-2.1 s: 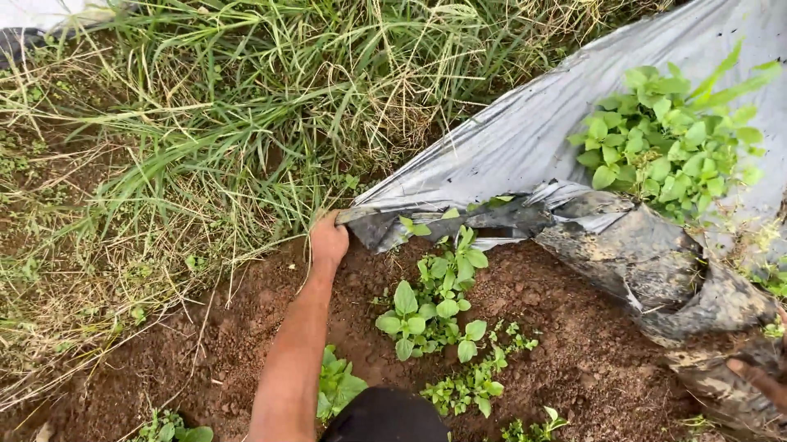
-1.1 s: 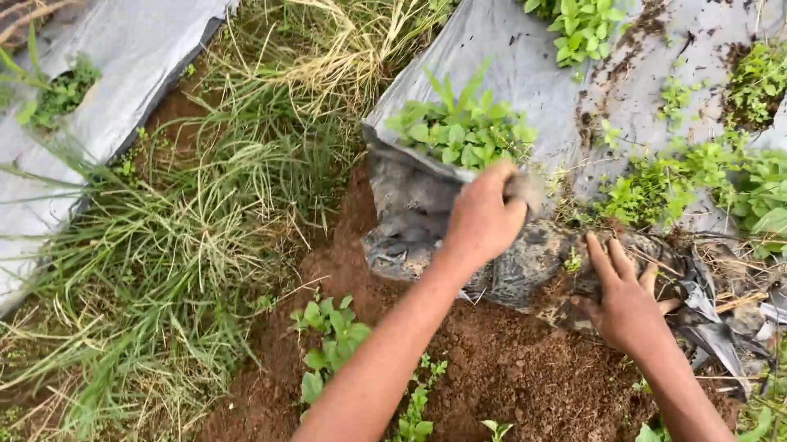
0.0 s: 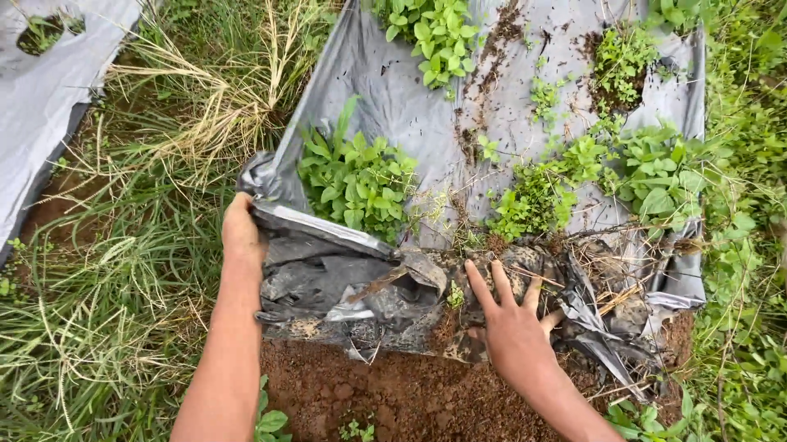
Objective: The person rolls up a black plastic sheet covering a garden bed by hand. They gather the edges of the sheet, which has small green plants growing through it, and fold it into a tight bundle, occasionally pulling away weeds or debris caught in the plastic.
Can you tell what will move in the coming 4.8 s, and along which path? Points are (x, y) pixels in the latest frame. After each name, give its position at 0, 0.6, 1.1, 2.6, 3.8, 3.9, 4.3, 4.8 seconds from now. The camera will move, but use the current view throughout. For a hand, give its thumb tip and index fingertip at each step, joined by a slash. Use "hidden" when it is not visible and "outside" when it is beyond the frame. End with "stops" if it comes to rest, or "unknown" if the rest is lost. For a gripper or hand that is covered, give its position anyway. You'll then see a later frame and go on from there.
black and silver plastic mulch sheet: (473, 282) (490, 282) (478, 278) (505, 229) (548, 200) (547, 184) (533, 170) (539, 137)
left hand: (269, 196)/(269, 202) (427, 254)/(424, 234) (413, 214)/(405, 205) (456, 171)/(436, 158) (474, 186)/(455, 156) (469, 211)/(471, 159) (432, 247)/(431, 206) (498, 207)/(515, 100)
right hand: (475, 331)/(470, 262) (470, 335)/(472, 273) (447, 365)/(458, 282) (500, 255)/(504, 193) (507, 228)/(495, 150) (509, 226)/(496, 150) (514, 192)/(494, 129) (519, 113)/(538, 53)

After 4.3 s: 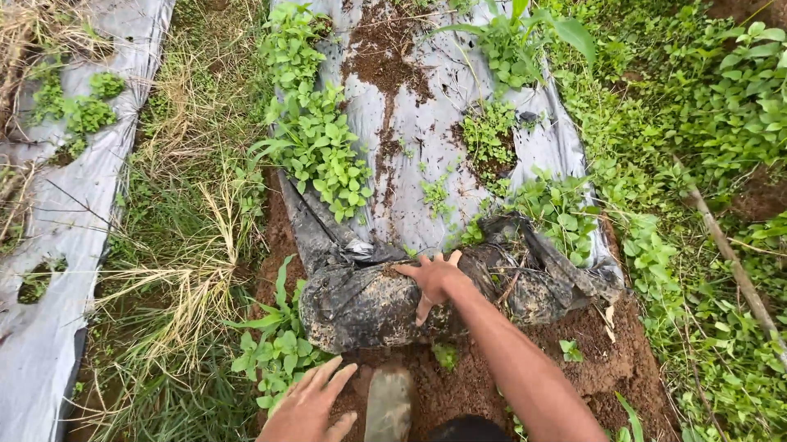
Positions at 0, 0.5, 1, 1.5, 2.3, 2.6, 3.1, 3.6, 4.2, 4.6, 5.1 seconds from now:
black and silver plastic mulch sheet: (430, 289) (427, 257) (440, 207) (436, 172) (419, 142) (424, 143) (434, 164) (432, 164) (451, 137) (447, 151) (443, 154)
left hand: (361, 406)/(358, 361) (422, 319)/(394, 244) (410, 227)/(398, 190) (409, 156)/(402, 150) (427, 170)/(405, 129) (428, 171)/(404, 131) (428, 177)/(405, 133) (428, 176)/(404, 129) (411, 158)/(395, 121) (409, 167)/(392, 125) (404, 170)/(388, 128)
right hand: (420, 317)/(392, 263) (405, 245)/(403, 192) (433, 257)/(442, 192) (435, 177)/(434, 134) (427, 128)/(442, 109) (503, 99)/(514, 86) (594, 172)/(592, 191) (559, 173)/(559, 178) (576, 116)/(571, 127) (550, 101)/(574, 113) (553, 92)/(547, 99)

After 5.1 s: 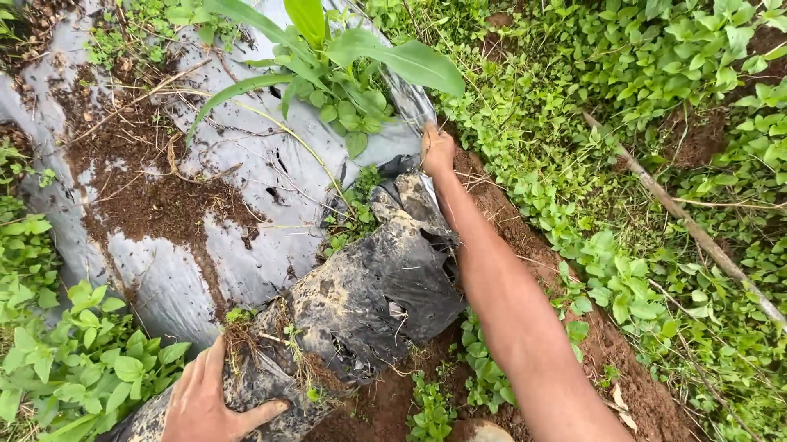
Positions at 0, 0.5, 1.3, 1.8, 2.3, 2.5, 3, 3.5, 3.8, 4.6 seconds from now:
black and silver plastic mulch sheet: (326, 319) (315, 315) (322, 311) (323, 304) (309, 307) (282, 330) (261, 367) (264, 349) (261, 346) (256, 359)
left hand: (282, 401)/(220, 334) (285, 397)/(219, 333) (288, 392)/(221, 330) (293, 387)/(225, 325) (293, 376)/(232, 316) (291, 373)/(233, 312) (282, 380)/(223, 316) (279, 385)/(223, 319) (279, 383)/(225, 320) (279, 378)/(226, 317)
right hand: (424, 126)/(419, 134) (410, 119)/(409, 131) (419, 83)/(408, 86) (391, 104)/(397, 133) (473, 33)/(463, 37) outside (184, 299)/(192, 288) (254, 145)/(289, 107) (221, 178)/(278, 135) (246, 194)/(212, 159)

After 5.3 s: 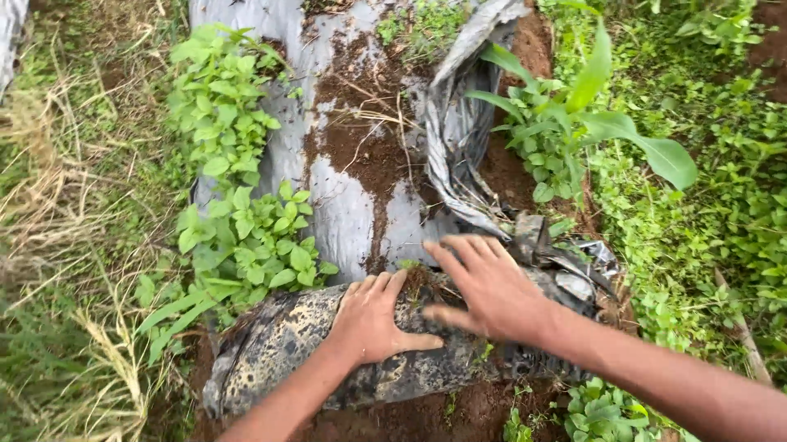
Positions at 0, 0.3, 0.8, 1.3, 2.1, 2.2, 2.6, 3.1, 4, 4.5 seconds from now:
black and silver plastic mulch sheet: (412, 331) (408, 342) (424, 375) (430, 369) (418, 369) (413, 359) (415, 354) (422, 329) (420, 259) (420, 237)
left hand: (444, 343)/(407, 268) (359, 293)/(351, 267) (235, 346)/(219, 355) (236, 324)/(222, 321) (173, 307)/(178, 310) (156, 294)/(156, 307) (207, 259)/(214, 258) (367, 275)/(334, 292) (422, 332)/(388, 245) (403, 286)/(379, 206)
right hand: (428, 310)/(428, 241) (455, 416)/(416, 327) (451, 429)/(440, 428) (454, 433)/(473, 439) (459, 432)/(434, 419) outside/(428, 405) (464, 441)/(427, 389) (455, 402)/(415, 316) (429, 269)/(405, 207) (567, 226)/(608, 173)

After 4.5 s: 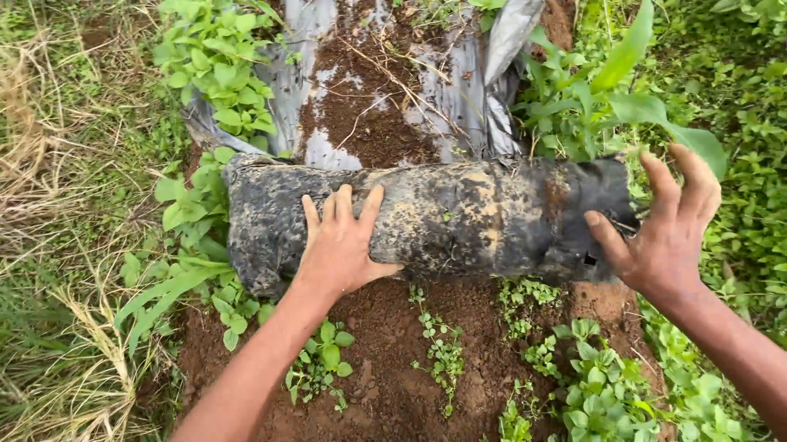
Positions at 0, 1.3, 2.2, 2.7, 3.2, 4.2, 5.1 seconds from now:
black and silver plastic mulch sheet: (424, 221) (435, 139) (404, 110) (364, 122) (362, 129) (370, 95) (385, 19)
left hand: (405, 272)/(381, 186) (409, 205)/(394, 113) (394, 160)/(370, 90) (372, 189)/(333, 126) (286, 207)/(212, 206) (276, 105)/(245, 117) (278, 40)/(258, 86)
right hand: (590, 214)/(643, 157) (526, 83)/(577, 54) (471, 76)/(506, 19) (402, 190)/(359, 101) (423, 189)/(403, 103) (434, 138)/(417, 63) (328, 92)/(304, 10)

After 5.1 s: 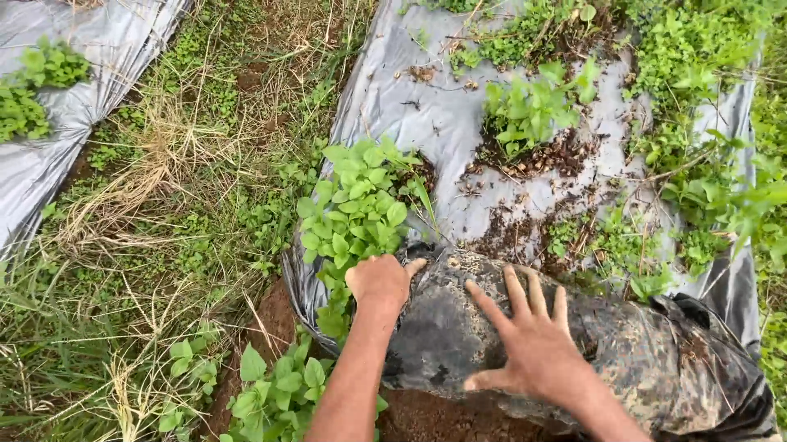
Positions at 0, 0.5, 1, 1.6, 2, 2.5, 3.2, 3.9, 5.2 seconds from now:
black and silver plastic mulch sheet: (553, 338) (534, 296) (535, 303) (537, 321) (536, 325) (549, 330) (563, 340) (553, 342) (584, 333)
left hand: (428, 261)/(390, 302) (398, 252)/(377, 251) (272, 211)/(256, 220) (306, 221)/(312, 224) (313, 220)/(318, 223) (297, 158)/(292, 162) (600, 300)/(559, 262) (449, 222)/(457, 213) (416, 368)/(409, 261)
right hand: (462, 380)/(473, 277) (459, 353)/(466, 268) (461, 351)/(465, 270) (456, 354)/(461, 269) (449, 349)/(458, 265) (451, 352)/(457, 269) (464, 354)/(488, 292) (456, 350)/(471, 281) (513, 315)/(495, 257)

